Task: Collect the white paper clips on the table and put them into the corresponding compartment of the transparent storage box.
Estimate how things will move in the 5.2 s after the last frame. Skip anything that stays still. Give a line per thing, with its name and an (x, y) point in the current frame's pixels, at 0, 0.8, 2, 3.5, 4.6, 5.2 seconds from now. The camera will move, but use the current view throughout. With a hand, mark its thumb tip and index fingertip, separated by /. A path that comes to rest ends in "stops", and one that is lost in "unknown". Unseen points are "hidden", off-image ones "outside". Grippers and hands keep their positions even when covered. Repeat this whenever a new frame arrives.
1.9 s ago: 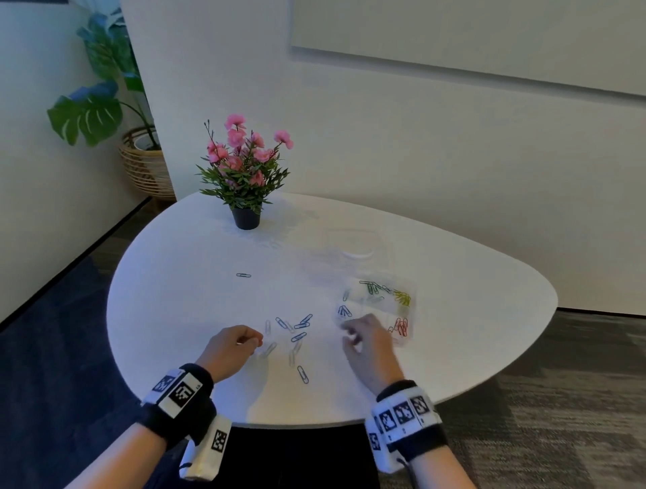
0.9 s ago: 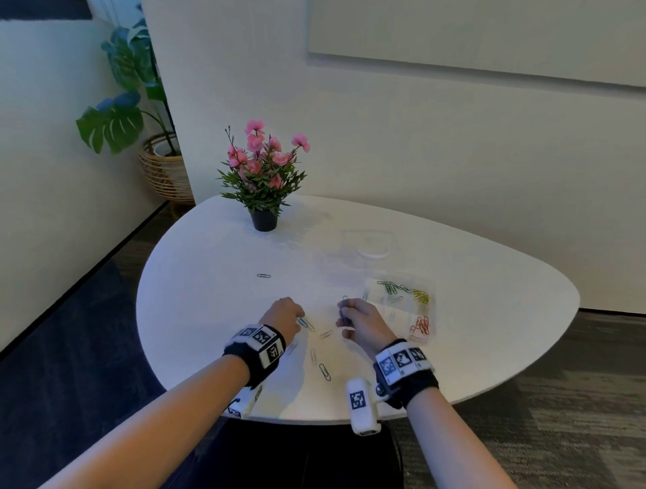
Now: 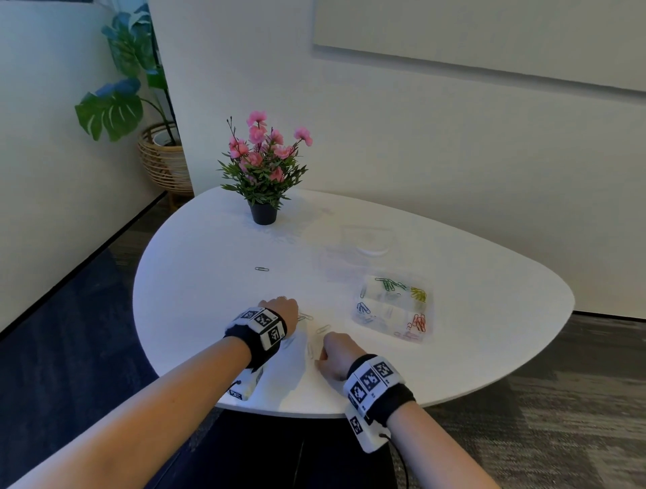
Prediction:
bunch of blue paper clips: hidden (390, 303) (363, 302) stops
bunch of white paper clips: (312, 335) (312, 335) (312, 335) (312, 335) hidden (288, 305)
left hand: (288, 322)/(287, 315) (303, 306)/(306, 304) (278, 326)/(277, 321) (266, 322)/(268, 319) (285, 331)/(284, 329) (290, 301)/(294, 303)
right hand: (323, 358)/(330, 363) (387, 293)/(386, 291) (367, 300)/(362, 294) (314, 344)/(311, 343) (306, 316)/(315, 315) (307, 304)/(310, 303)

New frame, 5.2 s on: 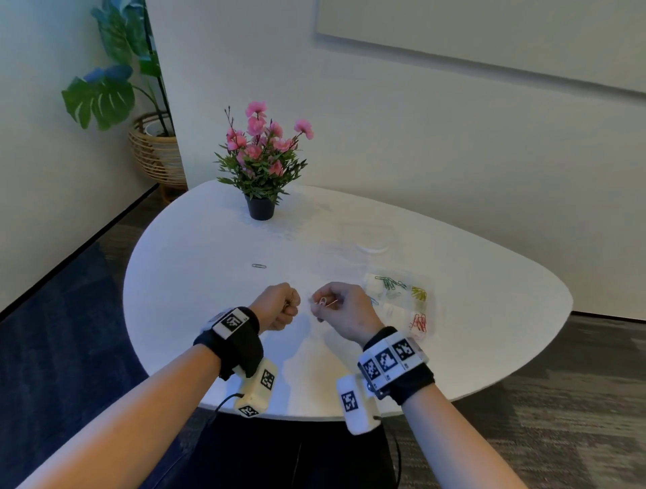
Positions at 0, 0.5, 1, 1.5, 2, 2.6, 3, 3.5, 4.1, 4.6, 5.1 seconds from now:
transparent storage box: (398, 305) (398, 305) (398, 305) (398, 305) (394, 304) (396, 313) (384, 309) (382, 306) (371, 313) (355, 317) (356, 319)
bunch of white paper clips: (289, 305) (295, 316) (294, 316) (311, 333) (336, 322) (342, 328) (346, 332) stops
dark green paper clip: (258, 266) (258, 266) (258, 266) (258, 266) (258, 266) (258, 266) (258, 266) hidden hidden (347, 281) hidden
left hand: (289, 300)/(293, 303) (298, 292)/(313, 309) (297, 301)/(305, 309) (314, 312)/(332, 328) (343, 306)/(354, 318) (390, 290)/(390, 298) (340, 289)/(345, 293) (262, 279)/(263, 263) (250, 286)/(250, 282) (340, 276)/(341, 273) (321, 295)/(333, 297)
right hand: (308, 304)/(311, 303) (303, 308)/(301, 298) (351, 362)/(350, 351) (331, 331)/(326, 330) (399, 337)/(390, 326) (405, 350)/(409, 299) (400, 346)/(391, 292) (388, 345)/(386, 314) (390, 351)/(373, 336) (381, 354)/(361, 340) (381, 357)/(362, 342)

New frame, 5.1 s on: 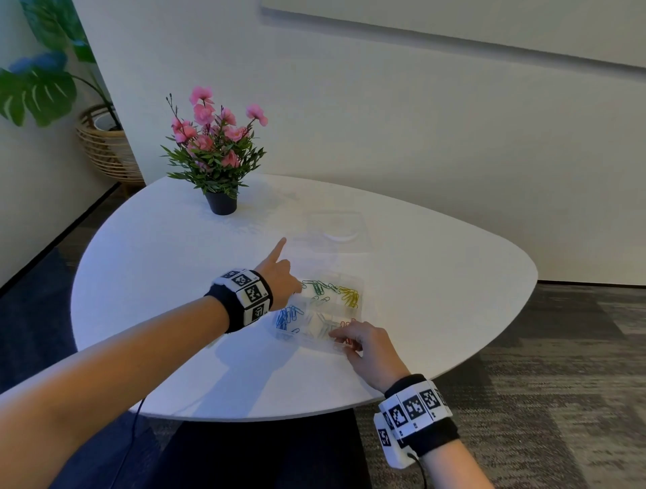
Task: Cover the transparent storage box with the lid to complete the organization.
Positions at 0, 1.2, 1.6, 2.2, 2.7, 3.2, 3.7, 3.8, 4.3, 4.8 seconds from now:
transparent storage box: (319, 313) (303, 315) (296, 311) stops
transparent lid with white handle: (339, 231) (348, 246) (328, 261) (297, 305) (303, 304) (300, 306) (295, 298) stops
left hand: (286, 290)/(300, 290) (260, 315)/(270, 305) (247, 309)/(255, 297) (265, 309)/(249, 293) (269, 308)/(249, 297) (267, 312)/(252, 305) (265, 302)/(253, 303) (266, 301)/(254, 294) (294, 338)/(290, 260) (304, 333)/(300, 270)
right hand: (348, 348)/(328, 335) (354, 280)/(360, 261) (331, 299)/(333, 268) (304, 336)/(303, 291) (336, 306)/(346, 303) (333, 310)/(342, 308) (327, 300)/(333, 302) (329, 302)/(332, 303) (318, 304)/(332, 273) (311, 309)/(324, 278)

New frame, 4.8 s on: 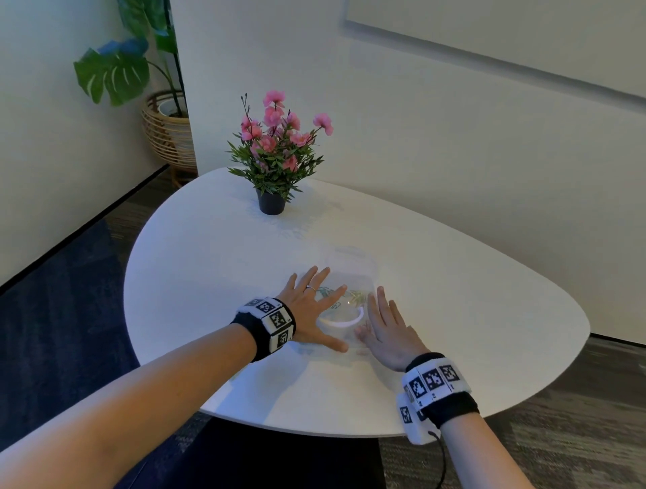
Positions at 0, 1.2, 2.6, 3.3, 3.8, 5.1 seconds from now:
transparent lid with white handle: (339, 311) (336, 315) (332, 323) (337, 321) (338, 320) (344, 314)
left hand: (344, 351)/(344, 285) (313, 316)/(292, 302) (282, 303)/(285, 310) (299, 314)/(291, 313) (312, 325)/(298, 321) (382, 359)/(382, 304)
right hand: (354, 328)/(368, 297) (357, 327)/(377, 313) (342, 368)/(329, 287) (349, 366)/(332, 288) (337, 360)/(382, 315) (384, 316)/(383, 319)

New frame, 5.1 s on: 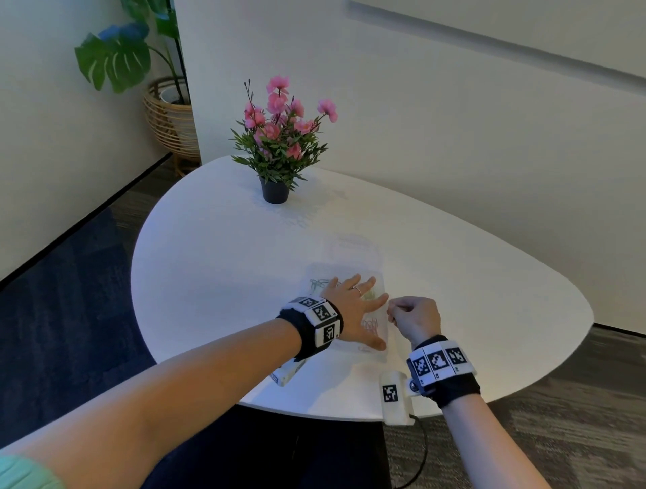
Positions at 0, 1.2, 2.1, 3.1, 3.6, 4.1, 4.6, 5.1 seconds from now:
transparent lid with white handle: (347, 302) (355, 294) (361, 296) (357, 318) stops
left hand: (385, 346)/(385, 292) (347, 331)/(342, 252) (355, 325)/(343, 251) (312, 303)/(314, 309) (312, 304)/(314, 309) (310, 303)/(315, 308) (314, 303)/(316, 309) (327, 311)/(318, 314)
right hand: (388, 304)/(386, 307) (396, 321)/(396, 324) (391, 287)/(398, 283) (352, 323)/(361, 296) (351, 364)/(346, 320) (344, 357)/(344, 317) (349, 364)/(351, 327) (342, 364)/(348, 331)

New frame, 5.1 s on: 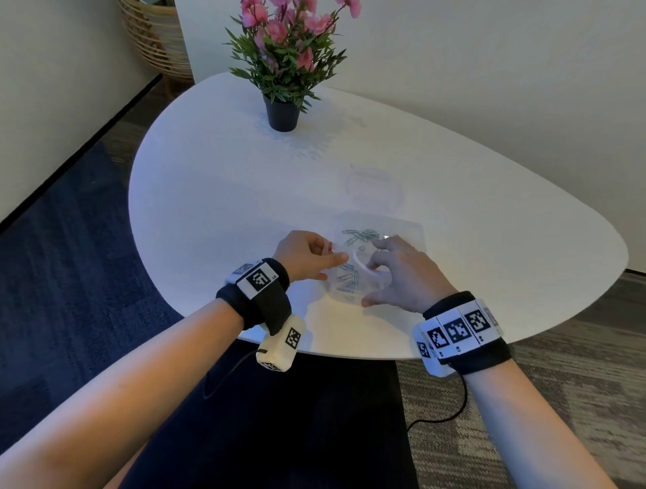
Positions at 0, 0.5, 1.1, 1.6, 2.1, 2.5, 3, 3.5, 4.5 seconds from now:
left hand: (346, 252)/(335, 254) (352, 256)/(339, 253) (379, 290)/(374, 203) (381, 301)/(394, 220) (365, 267)/(353, 226) (357, 233)/(338, 234) (352, 255)/(334, 265) (349, 254)/(335, 252) (348, 252)/(335, 251)
right hand: (362, 307)/(367, 273) (409, 261)/(418, 267) (428, 257)/(422, 262) (412, 245)/(428, 235) (385, 298)/(395, 217) (383, 292)/(429, 227) (390, 275)/(416, 271) (414, 260)/(428, 263) (433, 260)/(434, 261)

